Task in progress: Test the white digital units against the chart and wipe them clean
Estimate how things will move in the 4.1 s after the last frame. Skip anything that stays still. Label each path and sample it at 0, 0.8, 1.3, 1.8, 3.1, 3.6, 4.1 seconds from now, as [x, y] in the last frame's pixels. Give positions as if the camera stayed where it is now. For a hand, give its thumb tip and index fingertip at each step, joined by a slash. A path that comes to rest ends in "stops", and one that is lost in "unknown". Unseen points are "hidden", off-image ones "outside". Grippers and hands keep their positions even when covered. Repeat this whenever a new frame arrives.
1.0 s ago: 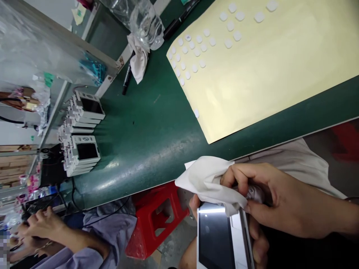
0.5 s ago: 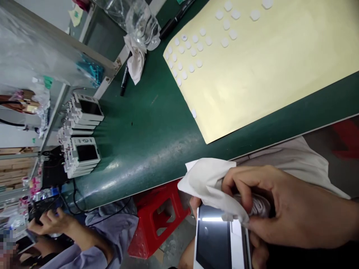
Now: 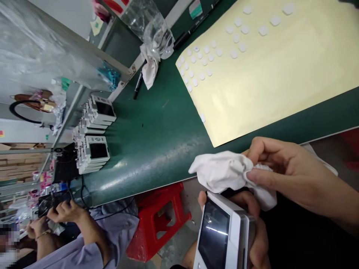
white digital camera: [223, 233] [227, 49] [222, 72] [220, 75] stops
white wiping cloth: [230, 173] hidden hidden outside hidden hidden [358, 64]
clear plastic bottle with red and white label: [143, 21] [143, 21] [143, 21] outside hidden [91, 66] [69, 53]

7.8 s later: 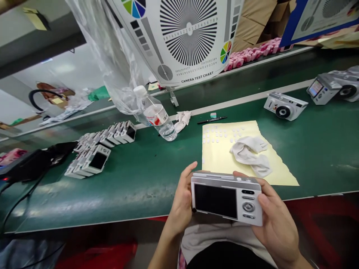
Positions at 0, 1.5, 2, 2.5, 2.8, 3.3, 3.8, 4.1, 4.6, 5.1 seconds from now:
white digital camera: [227, 199] [221, 191] [199, 176] [203, 176] [198, 178] [202, 179] [199, 178] [198, 178] [197, 178] [200, 182]
white wiping cloth: [251, 155] [251, 155] [246, 153] [234, 177] [210, 172] [210, 175] [210, 179] [210, 181] [209, 185] [236, 181]
left hand: [182, 190]/[194, 164] [206, 208]/[199, 174] [192, 188]/[191, 171] [199, 185]/[192, 170] [197, 188]/[191, 171] [191, 189]/[188, 172] unknown
right hand: [255, 190]/[242, 177] [246, 188]/[232, 165] [242, 151]/[245, 137] [230, 167]/[232, 168] [206, 163]/[210, 150] unknown

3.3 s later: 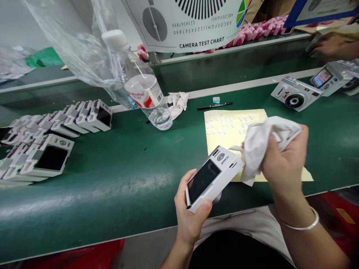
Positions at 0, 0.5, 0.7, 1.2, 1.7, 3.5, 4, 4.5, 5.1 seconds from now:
white digital camera: [214, 178] [210, 177] [208, 177] [206, 177] [212, 181] [215, 179] [217, 180] [220, 181] [222, 181]
white wiping cloth: [228, 175] [229, 180] [229, 182] [226, 187] [272, 186] hidden [241, 197] [248, 198] [249, 200]

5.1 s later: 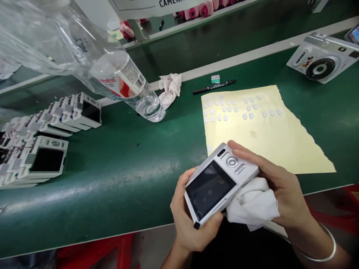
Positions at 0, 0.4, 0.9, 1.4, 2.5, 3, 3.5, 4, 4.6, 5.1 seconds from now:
white digital camera: [220, 184] [220, 184] [221, 182] [226, 186] [255, 231] [259, 234] [249, 222] [244, 214] [239, 220] [241, 218]
white wiping cloth: [252, 204] [255, 198] [307, 176] [260, 192] [318, 266] [333, 268] hidden outside outside [300, 260]
left hand: [221, 212]/[198, 171] [222, 210]/[196, 170] [211, 213]/[197, 168] [232, 215]/[207, 171] [247, 266]/[244, 198] [246, 268]/[243, 197] outside/[213, 184] outside/[210, 186] [236, 256]/[206, 190] [235, 252]/[212, 192]
right hand: [235, 192]/[234, 151] [235, 183]/[236, 147] [296, 151]/[283, 136] [250, 178]/[242, 144] [283, 248]/[282, 213] unknown

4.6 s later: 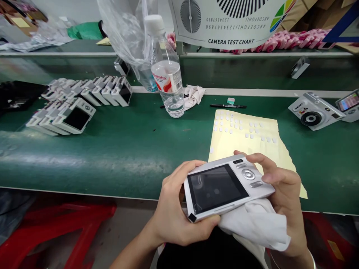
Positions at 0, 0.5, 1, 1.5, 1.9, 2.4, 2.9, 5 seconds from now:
white digital camera: [228, 187] [228, 188] [220, 182] [214, 177] [216, 170] [230, 178] [232, 185] [206, 76]
white wiping cloth: [258, 223] [260, 222] [272, 206] [286, 189] [253, 197] stops
left hand: [218, 216]/[209, 166] [217, 216]/[214, 167] [207, 205]/[204, 164] [196, 196]/[200, 164] [212, 203]/[197, 161] [228, 215]/[210, 162] [236, 223]/[218, 167] [216, 77]/[214, 65]
right hand: [262, 206]/[267, 184] [257, 197]/[263, 188] [278, 172]/[281, 170] [308, 165]/[303, 164] unknown

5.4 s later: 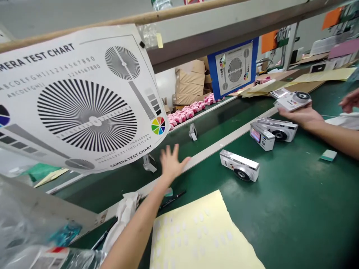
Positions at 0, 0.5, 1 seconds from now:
white digital camera with cartoon print: [239, 165] [234, 170] hidden
left hand: [189, 158]/[178, 146] [241, 169]/[230, 160] unknown

